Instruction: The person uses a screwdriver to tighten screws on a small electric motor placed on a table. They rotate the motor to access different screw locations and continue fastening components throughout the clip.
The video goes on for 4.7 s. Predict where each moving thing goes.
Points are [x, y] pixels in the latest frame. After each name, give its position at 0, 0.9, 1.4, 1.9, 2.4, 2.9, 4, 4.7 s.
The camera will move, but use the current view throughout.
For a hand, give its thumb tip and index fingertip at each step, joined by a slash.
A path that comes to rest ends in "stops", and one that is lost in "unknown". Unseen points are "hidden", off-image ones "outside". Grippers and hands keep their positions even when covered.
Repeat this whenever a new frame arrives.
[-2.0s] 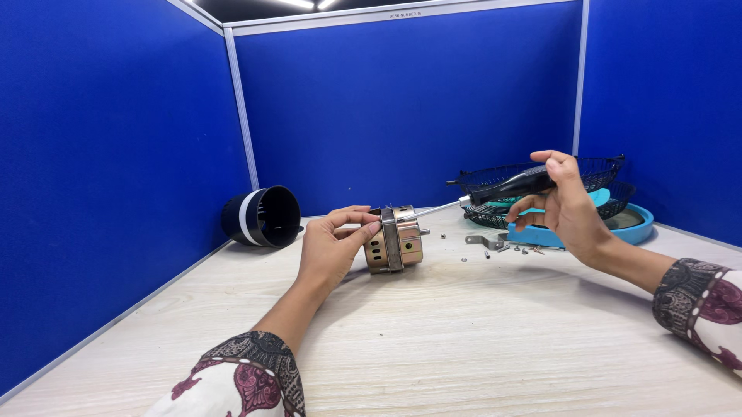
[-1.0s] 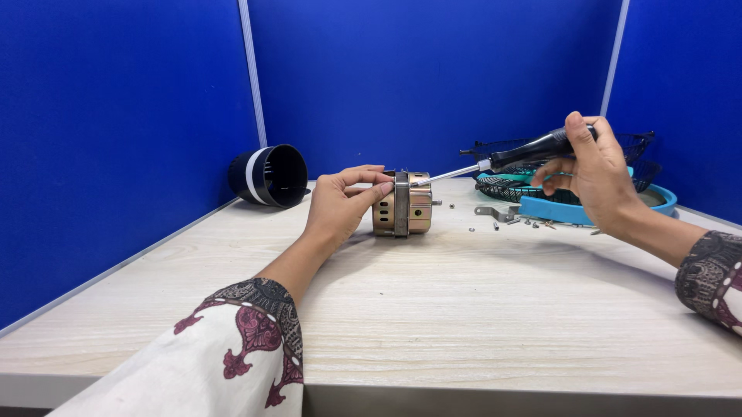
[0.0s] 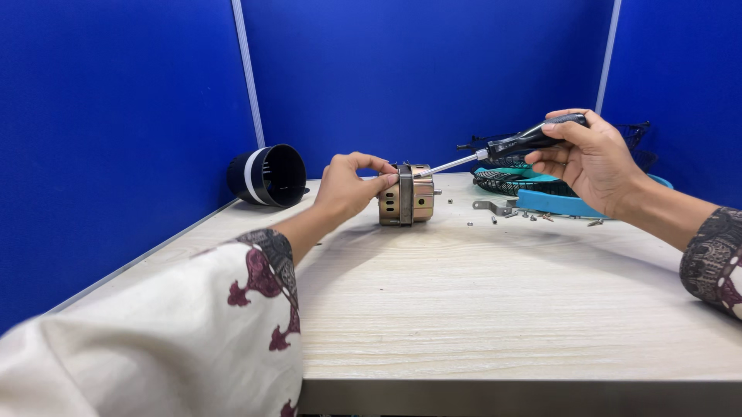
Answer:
black-handled screwdriver: [512, 146] [511, 150] [514, 145] [511, 143] [514, 138] [513, 145] [512, 165] [513, 165]
right hand: [551, 125]/[551, 116] [552, 119]/[547, 136] [559, 109]/[552, 124] [556, 120]/[555, 96] [576, 114]/[564, 95] [555, 119]/[553, 116] [543, 144]/[544, 155] [543, 148]/[536, 158]

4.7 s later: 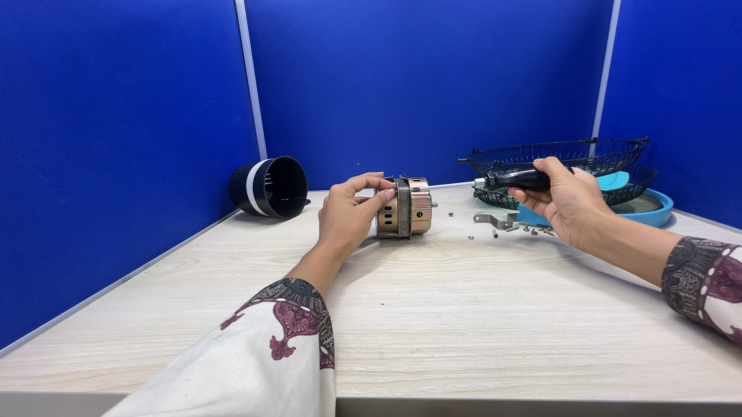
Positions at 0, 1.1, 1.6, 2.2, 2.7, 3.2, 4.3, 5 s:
black-handled screwdriver: [508, 180] [506, 171] [506, 160] [508, 154] [504, 151] [503, 156] [501, 163] [501, 150]
right hand: [537, 163]/[531, 173] [553, 149]/[542, 136] [552, 136]/[569, 121] [557, 128]/[568, 125] [554, 138]/[562, 114] [550, 139]/[555, 116] [551, 139]/[567, 128] [559, 127]/[554, 112]

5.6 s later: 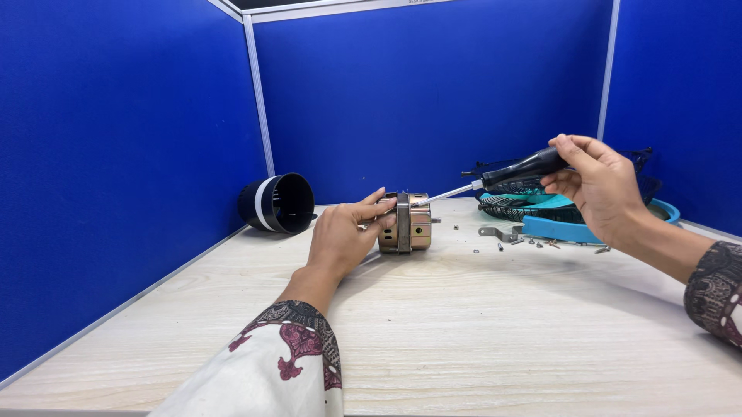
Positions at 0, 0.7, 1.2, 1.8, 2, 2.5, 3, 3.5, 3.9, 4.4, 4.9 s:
black-handled screwdriver: [506, 175] [499, 175] [498, 180] [502, 175] [502, 177] [502, 185] [501, 186] [501, 190] stops
left hand: [393, 221]/[396, 208] [388, 239]/[390, 206] [385, 236]/[390, 203] [385, 232]/[393, 208] [383, 234]/[389, 199] [388, 237]/[387, 197] [389, 239]/[390, 201] [385, 236]/[393, 206] [384, 235]/[393, 203] [379, 230]/[388, 201] [378, 229]/[388, 201]
right hand: [561, 139]/[548, 146] [553, 143]/[549, 143] [551, 160]/[549, 161] [553, 129]/[575, 147] [556, 133]/[583, 139] [554, 159]/[548, 154] [550, 161]/[540, 178] [553, 164]/[542, 194] [534, 169]/[560, 199] [529, 203]/[523, 188] [542, 160]/[519, 179]

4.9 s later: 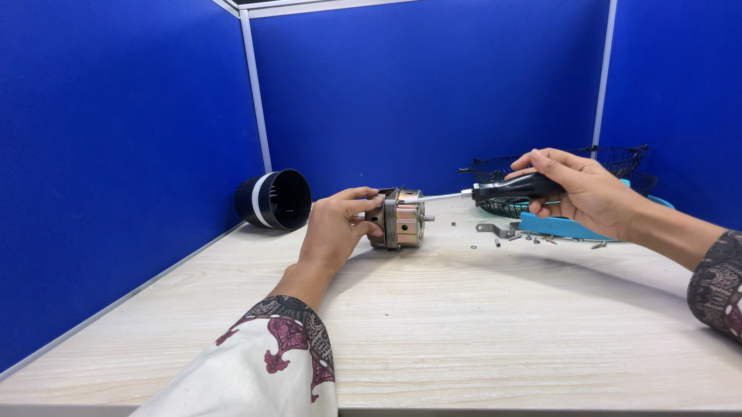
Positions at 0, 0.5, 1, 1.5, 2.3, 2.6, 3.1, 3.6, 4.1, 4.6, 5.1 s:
black-handled screwdriver: [496, 190] [498, 191] [497, 186] [498, 186] [496, 187] [495, 192] [494, 191] [493, 201] [489, 200] [485, 208] [477, 206]
left hand: [375, 225]/[386, 197] [376, 229]/[385, 201] [378, 232]/[384, 200] [377, 231]/[387, 201] [377, 226]/[388, 198] [374, 228]/[383, 201] [374, 226]/[383, 202] [374, 225]/[384, 199] [371, 225]/[384, 198] [406, 218]/[349, 185] [415, 235]/[380, 205]
right hand: [540, 156]/[516, 175] [530, 167]/[513, 179] [534, 180]/[526, 173] [523, 196]/[526, 176] [529, 185]/[531, 183] [522, 208]/[517, 181] [516, 206]/[515, 179] [504, 225]/[505, 204] [496, 212]/[492, 206] [492, 219]/[481, 204] [486, 222]/[469, 202]

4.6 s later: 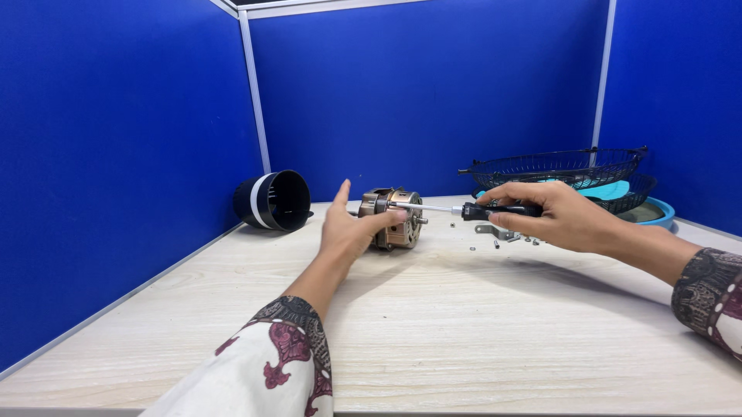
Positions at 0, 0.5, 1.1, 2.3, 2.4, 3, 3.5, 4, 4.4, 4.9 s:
black-handled screwdriver: [482, 211] [475, 210] [495, 185] [487, 232] [484, 236] [496, 240] stops
curved metal bracket: [495, 232] [495, 232] [495, 232] hidden hidden hidden hidden hidden [493, 198] [419, 212]
left hand: [404, 220]/[347, 187] [412, 237]/[377, 207] [404, 225]/[379, 209] [397, 222]/[364, 201] [400, 225]/[362, 202] [406, 236]/[374, 199] [406, 235]/[361, 200] [396, 237]/[363, 200] [397, 238]/[364, 199] [394, 227]/[364, 198]
right hand: [490, 221]/[479, 206] [484, 224]/[467, 204] [507, 182]/[493, 183] [489, 244]/[492, 228] [487, 246]/[490, 231] [495, 224]/[499, 225] [530, 223]/[498, 225] [516, 240]/[510, 236] [502, 204]/[488, 179] [440, 224]/[432, 221]

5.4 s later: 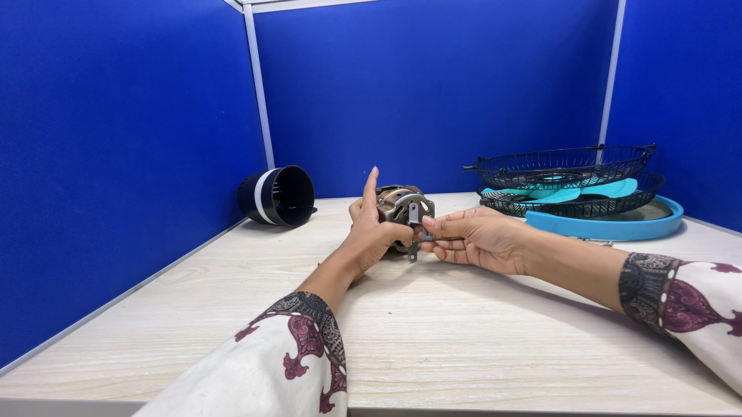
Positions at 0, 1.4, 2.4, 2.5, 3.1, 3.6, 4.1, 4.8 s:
small screw: [501, 247] [501, 247] [501, 247] [501, 247] [490, 247] [421, 231] [432, 215] [426, 198]
left hand: [407, 238]/[370, 172] [418, 248]/[419, 199] [421, 250]/[420, 200] [422, 249]/[421, 200] [419, 251]/[422, 202] [426, 245]/[419, 198] [422, 243]/[420, 200] [425, 239]/[423, 200]
right hand: [427, 222]/[422, 233] [570, 241]/[569, 240] [505, 244]/[496, 235] [501, 248]/[481, 239] [489, 251]/[480, 247] [424, 237]/[435, 233] [439, 220]/[436, 214] [430, 202]/[431, 195]

